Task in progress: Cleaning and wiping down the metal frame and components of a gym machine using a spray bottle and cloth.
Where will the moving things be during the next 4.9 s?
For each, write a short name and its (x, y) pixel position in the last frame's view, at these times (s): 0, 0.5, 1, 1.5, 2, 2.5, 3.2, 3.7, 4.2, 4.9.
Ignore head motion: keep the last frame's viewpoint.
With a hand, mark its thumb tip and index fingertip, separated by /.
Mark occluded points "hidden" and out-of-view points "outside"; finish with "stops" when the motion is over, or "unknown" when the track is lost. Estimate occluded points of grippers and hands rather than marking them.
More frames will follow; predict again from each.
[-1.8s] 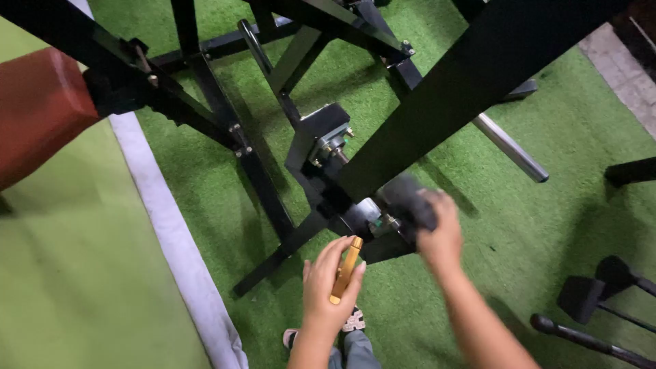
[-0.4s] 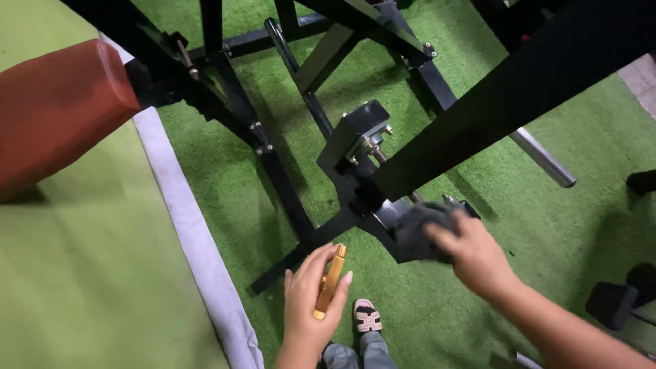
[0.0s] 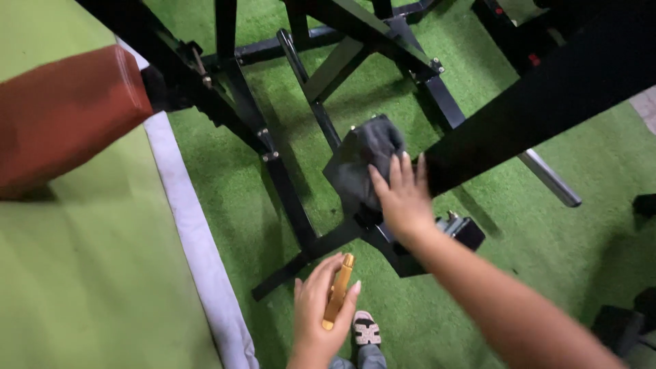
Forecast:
orange spray bottle with gold nozzle: (337, 294) (306, 266) (301, 257) (292, 247) (289, 241) (285, 238) (284, 237) (281, 239) (275, 239) (263, 244)
dark grey cloth: (367, 162) (360, 219) (354, 205) (362, 216) (371, 223) (366, 238) (339, 233) (381, 170) (387, 144) (344, 198)
left hand: (356, 289)/(341, 260) (325, 260)/(313, 233) (320, 256)/(317, 227) (310, 247)/(313, 219) (305, 246)/(310, 219) (301, 243)/(308, 217) (301, 243)/(308, 217) (299, 242)/(304, 216) (294, 241)/(296, 215) (278, 247)/(277, 223)
right hand: (383, 195)/(364, 164) (368, 247)/(367, 223) (343, 232)/(361, 192) (353, 236)/(378, 208) (354, 229)/(389, 227) (345, 241)/(389, 243) (345, 259)/(354, 223) (338, 182)/(378, 157) (378, 151)/(399, 142) (323, 216)/(322, 202)

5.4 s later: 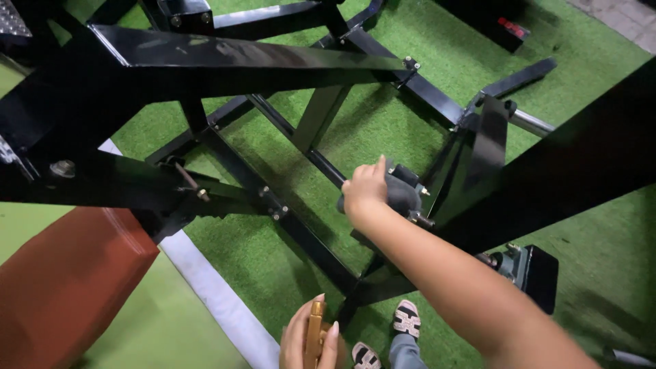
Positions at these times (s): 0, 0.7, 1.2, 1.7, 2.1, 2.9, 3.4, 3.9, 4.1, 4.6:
orange spray bottle with gold nozzle: (315, 336) (313, 330) (312, 329) (321, 333) (314, 348) outside outside outside outside outside
dark grey cloth: (392, 195) (382, 183) (394, 143) (358, 248) (565, 198) (580, 96) outside outside outside outside
left hand: (334, 327)/(317, 301) (332, 323)/(313, 299) (330, 322)/(314, 296) (342, 320)/(325, 289) (338, 336)/(320, 301) (406, 363)/(388, 309) outside outside outside unknown
right hand: (352, 195)/(353, 184) (356, 210)/(356, 198) (400, 159)/(402, 135) (365, 264)/(365, 240) (526, 247)/(545, 232) (581, 150)/(565, 112) outside outside outside outside

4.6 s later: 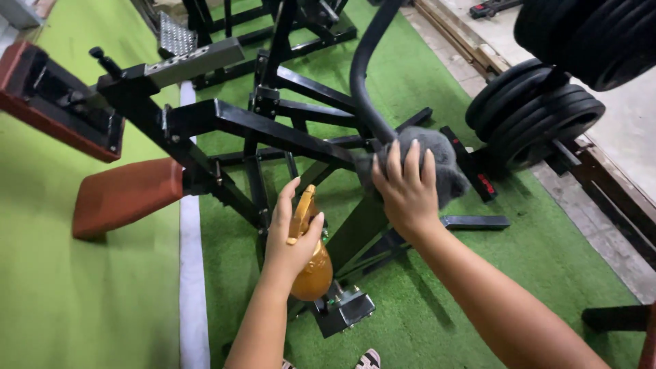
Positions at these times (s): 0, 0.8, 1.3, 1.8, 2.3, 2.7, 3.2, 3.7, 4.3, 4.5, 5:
orange spray bottle with gold nozzle: (310, 261) (296, 269) (264, 269) (258, 264) (284, 241) (283, 245) (287, 246) (279, 246) (279, 240) (282, 237) (295, 236)
dark grey cloth: (418, 164) (429, 168) (347, 240) (335, 267) (388, 163) (338, 224) (383, 221) (367, 235) (392, 167) (343, 150) (333, 198)
left hand: (321, 216)/(297, 180) (312, 250)/(302, 217) (278, 257)/(276, 229) (273, 258)/(276, 231) (300, 235)/(304, 207) (297, 239)/(301, 212) (300, 239)/(305, 214) (292, 240)/(298, 217) (292, 234)/(295, 212) (295, 231)/(296, 208) (306, 232)/(302, 210)
right hand: (389, 179)/(380, 155) (390, 186)/(386, 156) (328, 254)/(327, 239) (327, 290)/(328, 284) (377, 179)/(373, 159) (330, 234)/(349, 215) (388, 222)/(382, 213) (358, 237)/(355, 231) (393, 165)/(384, 168) (378, 145)/(366, 145) (344, 206)/(338, 202)

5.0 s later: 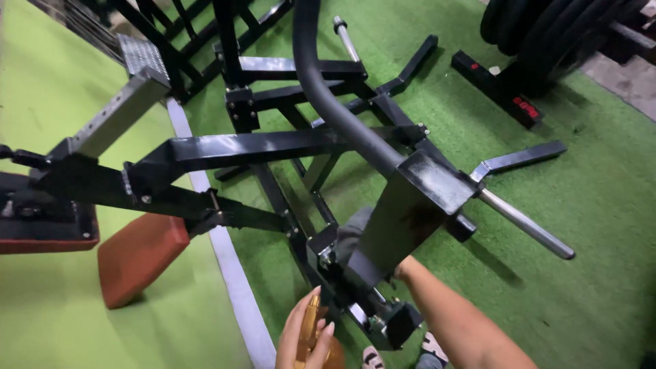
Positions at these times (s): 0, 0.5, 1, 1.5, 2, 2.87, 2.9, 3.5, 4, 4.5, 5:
orange spray bottle with gold nozzle: (314, 340) (337, 308) (282, 342) outside outside (290, 357) (291, 355) (296, 335) (332, 303) (438, 311) (549, 320)
dark grey cloth: (354, 234) (428, 206) (411, 265) (366, 312) (378, 328) (378, 359) (383, 355) (391, 336) (465, 324) (634, 158) (509, 145)
left hand: (328, 328)/(315, 292) (348, 293)/(338, 253) (296, 329)/(296, 289) (265, 361)/(271, 318) (284, 368)/(292, 330) (304, 349)/(311, 315) (305, 348)/(311, 313) (309, 328)/(315, 295) (351, 296)/(351, 252) (467, 290)/(461, 225) (581, 293)/(566, 221)
right hand: (371, 241)/(361, 236) (447, 192)/(417, 181) (407, 282)/(423, 256) (363, 333)/(372, 306) (369, 362)/(379, 344) (382, 357)/(382, 353) (384, 354)/(384, 352) (403, 331)/(391, 324) (524, 336)/(472, 305) outside/(641, 169) (514, 166)/(552, 118)

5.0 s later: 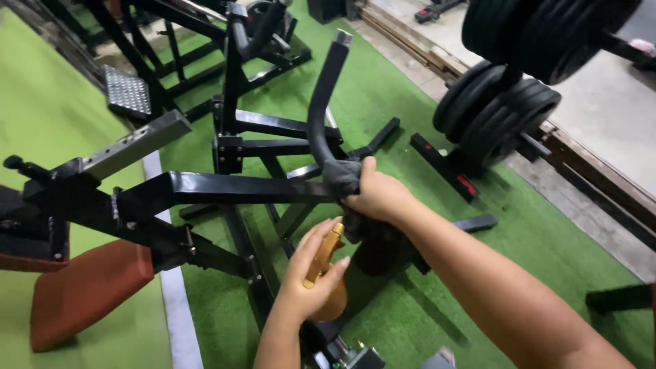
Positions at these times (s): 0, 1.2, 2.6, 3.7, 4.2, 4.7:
orange spray bottle with gold nozzle: (327, 277) (403, 246) (400, 235) (399, 227) (374, 202) (380, 194)
dark grey cloth: (345, 184) (340, 152) (339, 147) (328, 77) (349, 116) (396, 114)
left hand: (346, 262)/(337, 221) (404, 226)/(373, 203) (403, 210)/(371, 184) (387, 208)/(356, 200) (366, 182)/(336, 173) (372, 173)/(344, 159)
right hand: (347, 197)/(369, 170) (346, 133)/(342, 148) (356, 160)/(342, 143) (343, 79)/(336, 75) (359, 139)/(342, 130) (408, 121)/(404, 111)

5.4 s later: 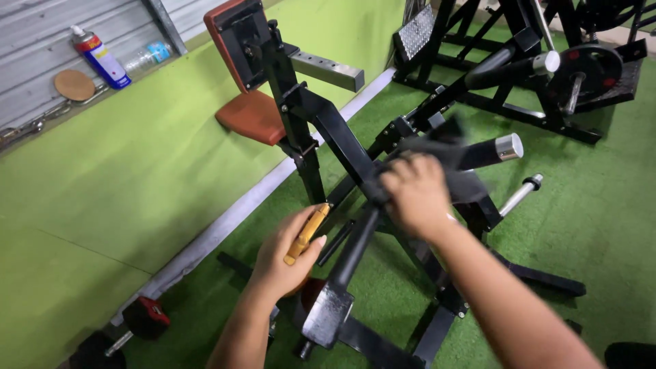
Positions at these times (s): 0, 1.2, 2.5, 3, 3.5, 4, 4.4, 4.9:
orange spray bottle with gold nozzle: (305, 246) (320, 243) (316, 228) (284, 224) (247, 261) (176, 329) (159, 332) (158, 336)
dark grey cloth: (436, 167) (464, 131) (414, 179) (348, 239) (358, 201) (328, 223) (218, 308) (275, 249)
left hand: (322, 238)/(317, 206) (340, 241)/(335, 206) (333, 229)/(331, 195) (301, 222)/(290, 191) (265, 249)/(260, 213) (199, 311)/(191, 275) (177, 322)/(177, 281) (181, 318)/(175, 286)
right hand: (393, 204)/(386, 180) (468, 145)/(484, 128) (426, 163)/(410, 154) (357, 226)/(337, 226) (375, 237)/(381, 192) (323, 241)/(312, 226) (235, 310)/(221, 283) (263, 268)/(268, 246)

